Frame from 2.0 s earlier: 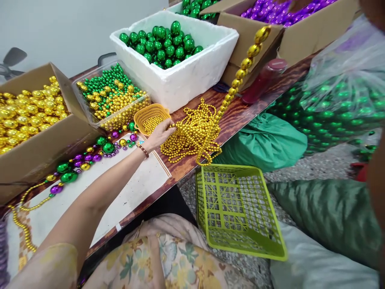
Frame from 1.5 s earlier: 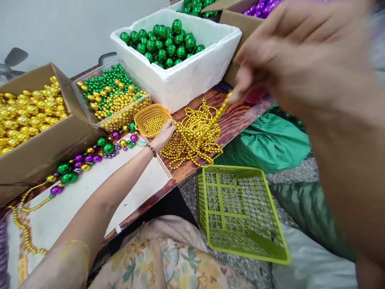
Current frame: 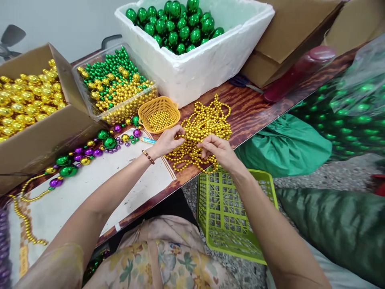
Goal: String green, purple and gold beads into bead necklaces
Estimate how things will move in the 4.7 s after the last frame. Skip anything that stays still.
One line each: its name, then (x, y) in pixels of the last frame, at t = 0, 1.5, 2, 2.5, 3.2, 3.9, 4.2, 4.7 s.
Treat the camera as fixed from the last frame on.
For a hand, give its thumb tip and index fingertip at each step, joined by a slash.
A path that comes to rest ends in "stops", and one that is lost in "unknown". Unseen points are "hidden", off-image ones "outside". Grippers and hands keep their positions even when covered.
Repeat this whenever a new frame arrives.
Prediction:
left hand: (183, 139)/(183, 136) (185, 145)/(184, 145) (186, 149)/(181, 149) (183, 141)/(173, 147) (183, 140)/(179, 146) (182, 152)/(184, 144) (181, 149)/(184, 149) (181, 144)/(182, 147)

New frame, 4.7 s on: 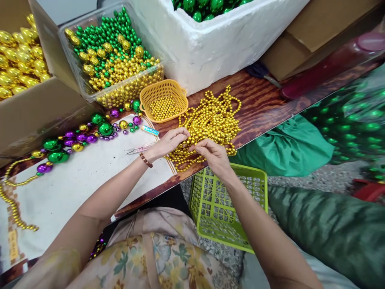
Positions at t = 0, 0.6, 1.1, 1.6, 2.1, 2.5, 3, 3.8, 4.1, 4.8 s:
long strand of small gold beads: (211, 126) (210, 126) (204, 126) (200, 134) (204, 126) (207, 125) (205, 124) (205, 128) (204, 127) (204, 133)
left hand: (187, 138)/(188, 140) (184, 138)/(186, 138) (185, 144)/(186, 141) (180, 149)/(185, 149) (174, 148)/(178, 146) (177, 147)/(178, 144) (181, 149)/(179, 147) (181, 133)/(176, 131) (184, 130)/(176, 129) (182, 134)/(180, 133)
right hand: (194, 146)/(193, 150) (192, 144)/(191, 148) (218, 128)/(218, 135) (193, 121)/(196, 129) (190, 127)/(192, 134) (180, 123)/(183, 129) (183, 129)/(185, 135) (183, 128)/(185, 133) (189, 132)/(189, 137) (184, 138)/(186, 142)

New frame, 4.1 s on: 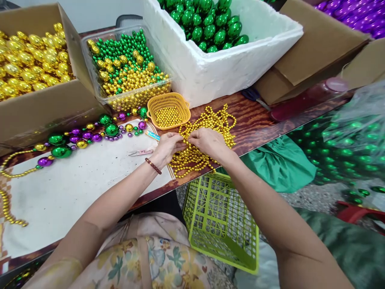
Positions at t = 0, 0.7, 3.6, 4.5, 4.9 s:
long strand of small gold beads: (205, 136) (204, 142) (196, 145) (203, 143) (200, 144)
right hand: (191, 140)/(190, 145) (185, 145)/(187, 149) (205, 139)/(201, 138) (219, 137)/(216, 133) (201, 143)/(198, 142)

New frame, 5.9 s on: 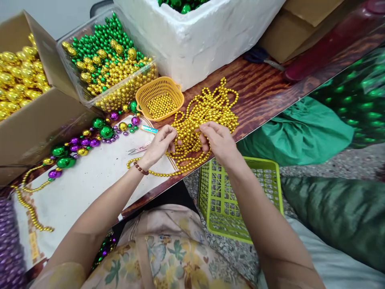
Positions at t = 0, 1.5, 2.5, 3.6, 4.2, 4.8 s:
long strand of small gold beads: (203, 124) (202, 133) (206, 121) (208, 124) (212, 122) (214, 122)
left hand: (177, 133)/(174, 136) (182, 125)/(182, 128) (184, 142)/(182, 146) (181, 149)/(183, 152) (187, 138)/(187, 142) (188, 138)/(187, 142)
right hand: (198, 125)/(198, 133) (188, 117)/(186, 118) (187, 146)/(188, 148) (190, 153)/(190, 158) (189, 150)/(189, 151) (192, 147)/(191, 151)

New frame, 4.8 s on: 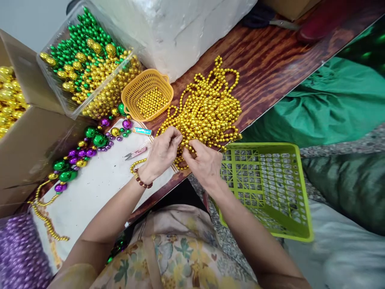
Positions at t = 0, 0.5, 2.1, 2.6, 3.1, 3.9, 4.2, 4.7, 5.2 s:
long strand of small gold beads: (207, 114) (206, 115) (186, 132) (197, 113) (215, 80) (175, 104) (203, 97) (173, 123) (146, 177)
right hand: (187, 146)/(188, 150) (186, 151)/(183, 154) (179, 164)/(181, 156) (185, 125)/(187, 125) (227, 77)/(227, 73) (163, 133)/(165, 126) (172, 153)/(170, 149) (171, 159)/(167, 152) (103, 192)/(102, 189)

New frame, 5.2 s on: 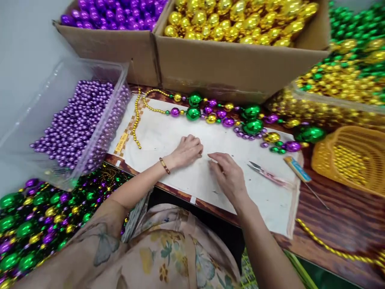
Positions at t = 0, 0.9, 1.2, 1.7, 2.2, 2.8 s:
long strand of small gold beads: (355, 255) outside outside outside outside outside
long thin beading needle: (317, 196) (317, 196) (300, 194) (268, 190) (233, 186) (232, 190)
left hand: (200, 155)/(199, 153) (291, 184)/(288, 186) (343, 209)/(328, 207) outside (249, 198)/(246, 188) (240, 200)/(239, 191)
right hand: (210, 161)/(205, 156) (293, 218)/(283, 212) (299, 239)/(279, 231) (308, 243)/(287, 231) (262, 211)/(248, 207) (244, 197)/(236, 199)

